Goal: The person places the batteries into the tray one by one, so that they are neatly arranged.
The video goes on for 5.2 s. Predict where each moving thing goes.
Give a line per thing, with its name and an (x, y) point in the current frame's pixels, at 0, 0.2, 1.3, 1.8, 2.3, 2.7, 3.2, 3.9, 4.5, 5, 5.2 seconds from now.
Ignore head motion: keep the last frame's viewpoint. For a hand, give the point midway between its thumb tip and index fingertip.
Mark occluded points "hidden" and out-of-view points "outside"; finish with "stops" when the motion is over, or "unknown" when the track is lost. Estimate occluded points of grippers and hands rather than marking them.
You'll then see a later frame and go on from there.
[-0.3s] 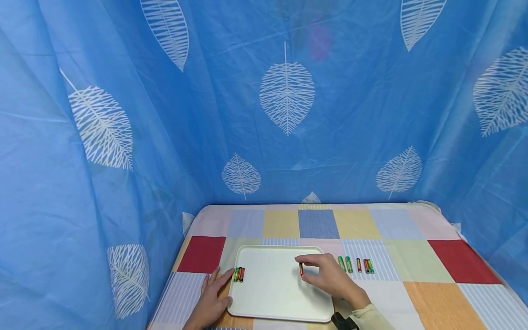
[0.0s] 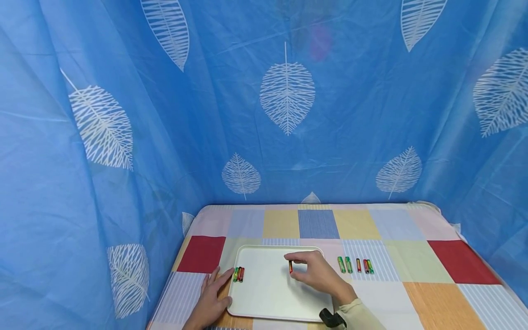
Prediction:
orange and black battery: (290, 267) (283, 267) (254, 272) (249, 272) (245, 273) stops
right hand: (289, 267) (282, 268) (252, 272) (246, 273) (242, 275) (243, 275) (250, 273) (273, 267) (295, 267) (304, 268) (310, 269)

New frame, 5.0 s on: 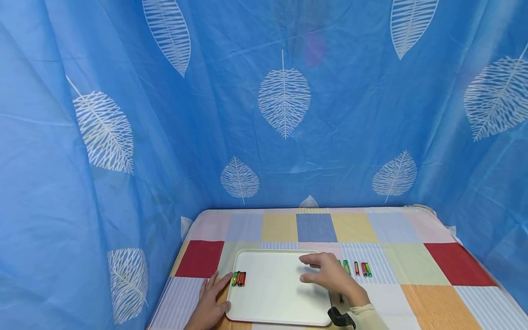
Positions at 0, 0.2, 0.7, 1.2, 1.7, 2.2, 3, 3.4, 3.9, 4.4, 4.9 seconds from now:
orange and black battery: (339, 293) (339, 293) (339, 293) (339, 293) (339, 293) (340, 293) (339, 291) (339, 291) (337, 285) (326, 280) (309, 273)
right hand: (302, 270) (308, 271) (323, 277) (334, 284) (336, 292) (337, 294) (336, 293) (336, 293) (334, 287) (325, 281) (308, 273)

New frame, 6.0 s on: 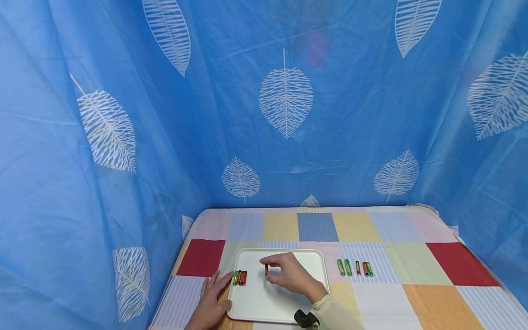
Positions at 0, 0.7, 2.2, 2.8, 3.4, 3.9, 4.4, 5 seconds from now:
orange and black battery: (266, 270) (251, 276) stops
right hand: (265, 271) (251, 278) (244, 279) (247, 278) (272, 272) (305, 266) (333, 262) (365, 264)

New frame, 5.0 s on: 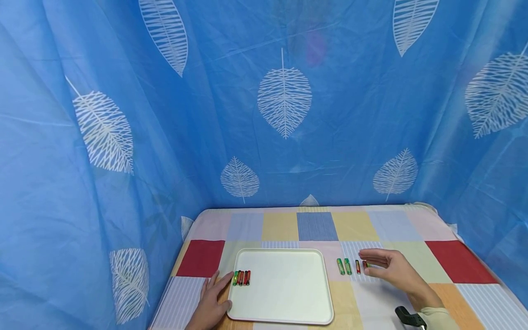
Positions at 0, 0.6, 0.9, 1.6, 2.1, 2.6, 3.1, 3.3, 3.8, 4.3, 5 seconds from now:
green battery: (369, 268) (369, 268) (369, 268) (369, 267) (371, 266) (362, 263) (330, 264) (318, 264) (296, 265) (282, 265) (266, 269)
right hand: (364, 262) (372, 266) (370, 266) (369, 267) (371, 267) (361, 263) (331, 265) (319, 266) (297, 266) (281, 267) (265, 272)

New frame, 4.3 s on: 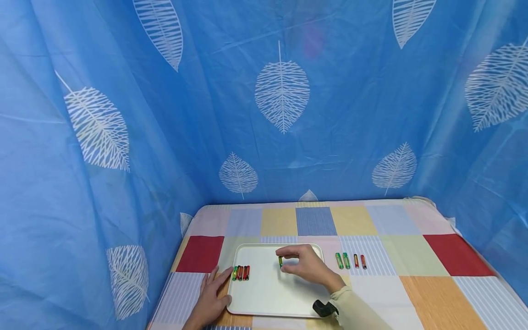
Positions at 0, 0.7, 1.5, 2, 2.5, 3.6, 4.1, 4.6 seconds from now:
green battery: (280, 261) (264, 266) (253, 270) stops
right hand: (280, 263) (264, 268) (252, 271) (249, 272) (250, 271) (303, 257) (332, 260) (353, 256)

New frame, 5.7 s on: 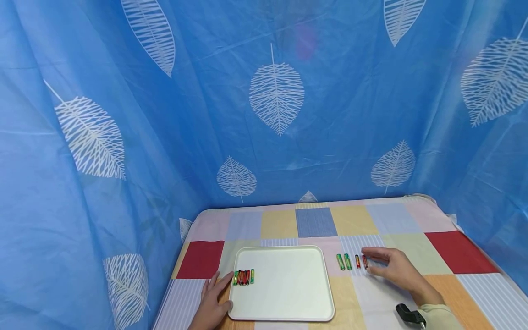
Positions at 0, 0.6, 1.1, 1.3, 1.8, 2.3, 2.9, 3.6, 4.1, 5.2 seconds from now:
red battery: (365, 261) (365, 261) (366, 262) (366, 261) (365, 261) (366, 261) (358, 260) (336, 259) (313, 261) (272, 272)
right hand: (366, 261) (364, 262) (365, 262) (365, 263) (365, 261) (367, 261) (360, 258) (337, 259) (314, 261) (271, 273)

